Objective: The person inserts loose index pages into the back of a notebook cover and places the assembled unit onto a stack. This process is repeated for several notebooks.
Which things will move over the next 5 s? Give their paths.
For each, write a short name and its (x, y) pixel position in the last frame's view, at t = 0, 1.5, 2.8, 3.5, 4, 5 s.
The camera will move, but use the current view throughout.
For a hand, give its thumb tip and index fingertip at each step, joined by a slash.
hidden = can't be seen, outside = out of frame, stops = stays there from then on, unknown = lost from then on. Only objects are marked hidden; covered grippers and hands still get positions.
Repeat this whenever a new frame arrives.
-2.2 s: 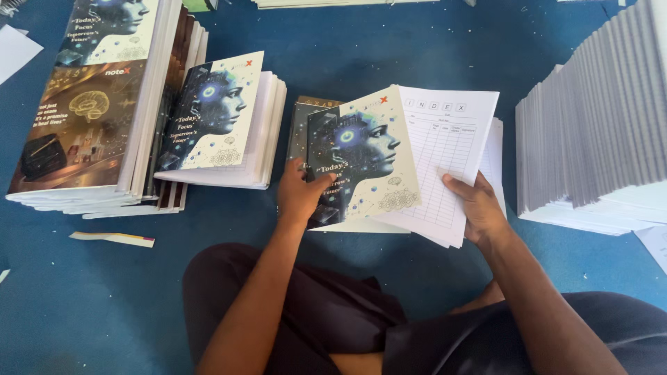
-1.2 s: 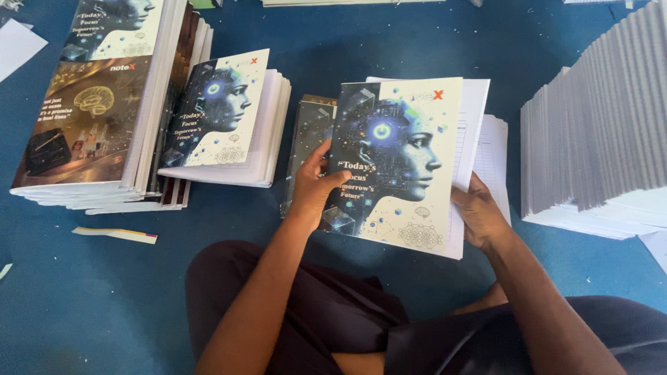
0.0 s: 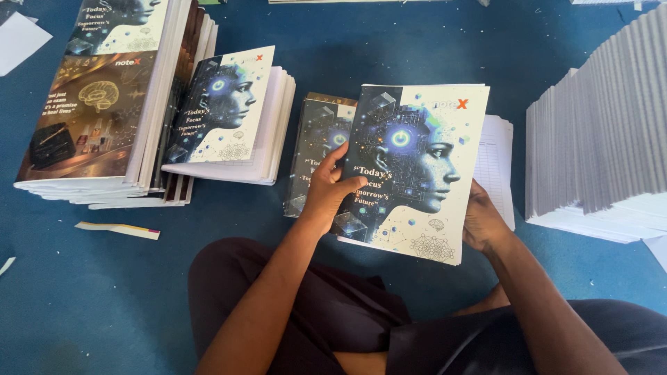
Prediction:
blue AI-face notebook cover: (411, 172) (406, 173) (367, 98) (210, 69) (218, 101) (220, 108)
left hand: (365, 182)/(351, 146) (368, 185)/(359, 154) (317, 156)/(321, 160) (324, 159)/(330, 161) (334, 166)/(333, 163) (340, 168)/(341, 166)
right hand: (440, 196)/(438, 177) (441, 193)/(438, 175) (406, 139)/(406, 111) (253, 96)/(255, 77) (251, 120)/(258, 103) (252, 131)/(273, 120)

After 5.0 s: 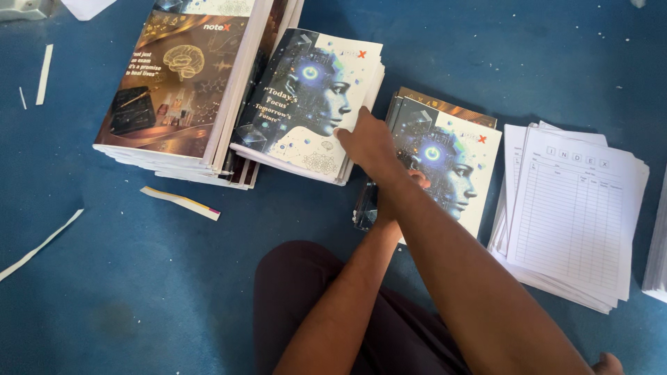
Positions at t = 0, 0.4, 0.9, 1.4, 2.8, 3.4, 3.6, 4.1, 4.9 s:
folded white index sheet: (569, 214) (569, 214) (569, 214) (563, 209) (534, 204) (524, 197) (525, 197) (534, 198) (535, 199)
left hand: (418, 181)/(420, 179) (425, 176)/(422, 168) (445, 216)/(442, 192) (439, 214)/(440, 183) (462, 209)/(429, 175) (433, 206)/(432, 179) (437, 207)/(433, 185) (439, 201)/(431, 199) (444, 202)/(437, 200)
right hand: (337, 131)/(359, 121) (345, 106)/(376, 95) (475, 168)/(492, 147) (563, 256)/(604, 265) (517, 243)/(518, 219) (521, 247)/(544, 227) (532, 241)/(552, 224) outside outside

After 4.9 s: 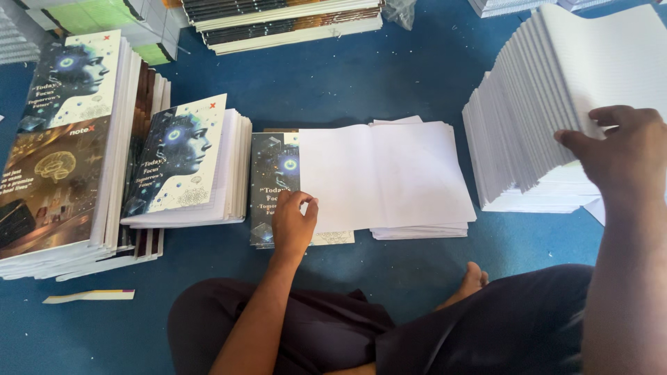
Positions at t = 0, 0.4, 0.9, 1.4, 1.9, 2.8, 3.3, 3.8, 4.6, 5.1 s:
folded white index sheet: (379, 176) (380, 176) (381, 174) (381, 175) (371, 186) (382, 203) (382, 203) (382, 203) (341, 181) (337, 181)
bundle of ruled pages: (615, 68) (620, 66) (604, 76) (540, 69) (394, 138) (385, 158) (399, 126) (401, 155) (433, 164) (420, 172)
left hand: (316, 202)/(311, 202) (317, 201)/(312, 201) (316, 200)/(312, 200) (314, 199)/(310, 198) (302, 192)/(302, 190) (360, 165)/(346, 154) (342, 141)/(343, 142) (332, 164)/(327, 178) (327, 227)/(320, 197) (329, 222)/(287, 204)
right hand: (566, 138)/(606, 117) (587, 126)/(607, 118) (569, 145)/(589, 126) (540, 128)/(542, 106) (447, 147)/(443, 136) (420, 149)/(433, 114) (417, 169)/(426, 160) (424, 170)/(427, 153) (454, 172)/(461, 160) (443, 180)/(449, 169)

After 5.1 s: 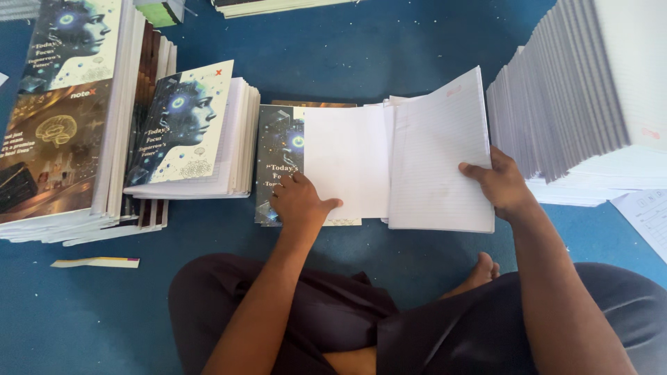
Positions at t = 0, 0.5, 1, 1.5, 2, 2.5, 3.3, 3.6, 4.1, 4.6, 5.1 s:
folded white index sheet: (352, 161) (349, 161) (345, 155) (352, 153) (393, 146) (424, 151) (406, 156) (405, 156) stops
bundle of ruled pages: (440, 156) (437, 156) (435, 155) (436, 155) (441, 155) (479, 146) hidden hidden hidden hidden hidden
left hand: (339, 203)/(297, 183) (337, 200)/(315, 186) (326, 191)/(292, 165) (321, 179)/(304, 157) (374, 178)/(385, 171) (379, 191)/(381, 172) (362, 172)/(347, 150) (361, 172)/(347, 150) (358, 170)/(345, 149) (358, 170)/(346, 148) (353, 166)/(363, 159)
right hand: (463, 165)/(470, 154) (461, 164)/(470, 158) (459, 163)/(467, 154) (460, 163)/(468, 153) (455, 163)/(461, 155) (457, 161)/(457, 148) (437, 170)/(437, 149) (437, 169)/(436, 149) (435, 171)/(433, 153) (433, 174)/(432, 153) (429, 172)/(434, 153)

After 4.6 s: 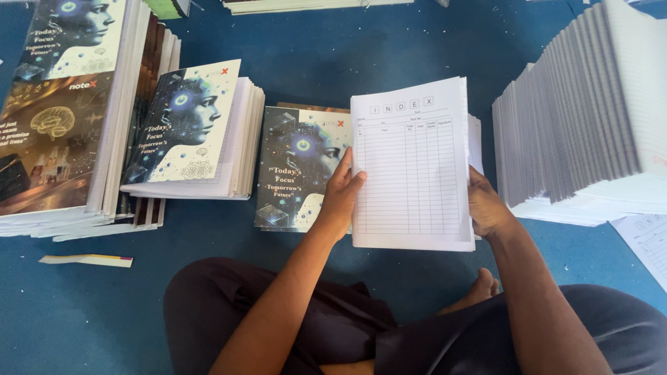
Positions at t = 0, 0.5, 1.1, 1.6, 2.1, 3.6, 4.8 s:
folded white index sheet: (412, 165) (411, 165) (404, 169) (403, 167) (402, 166) (426, 165) (406, 175)
left hand: (365, 174)/(353, 151) (360, 170)/(369, 164) (366, 175)/(373, 172) (362, 171)/(371, 165) (358, 172)/(368, 168) (320, 238)/(330, 198) (340, 195)/(329, 192)
right hand: (440, 182)/(439, 161) (437, 181)/(442, 161) (430, 175)/(432, 170) (466, 156)/(439, 163) (471, 148)/(441, 168) (446, 180)/(451, 165) (414, 188)/(421, 177)

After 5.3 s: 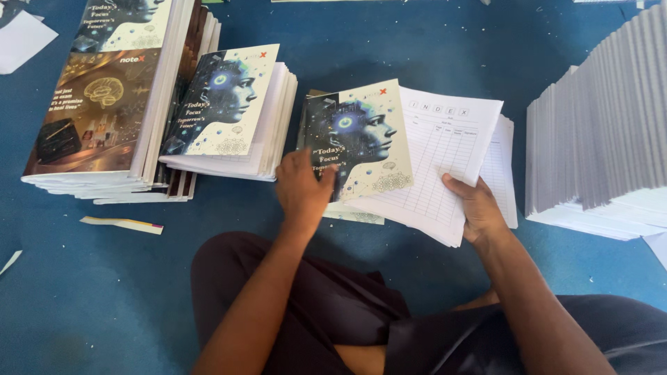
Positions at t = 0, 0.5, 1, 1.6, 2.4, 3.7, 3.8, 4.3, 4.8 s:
folded white index sheet: (438, 165) (445, 162) (465, 156) (475, 161) hidden hidden hidden hidden hidden
blue AI-face notebook cover: (359, 144) (362, 136) (389, 150) (411, 160) (413, 162) (412, 161) (411, 161) (398, 154) (394, 153)
left hand: (334, 167)/(308, 148) (325, 165)/(315, 146) (342, 168)/(329, 144) (358, 172)/(351, 144) (362, 177)/(352, 147) (366, 180)/(356, 151) (365, 179)/(355, 151) (355, 171)/(345, 144) (346, 164)/(341, 140)
right hand: (444, 179)/(449, 168) (446, 177)/(450, 163) (442, 177)/(445, 162) (442, 183)/(443, 162) (438, 183)/(437, 164) (441, 184)/(435, 175) (440, 183)/(437, 171) (468, 160)/(451, 159) (435, 179)/(434, 162)

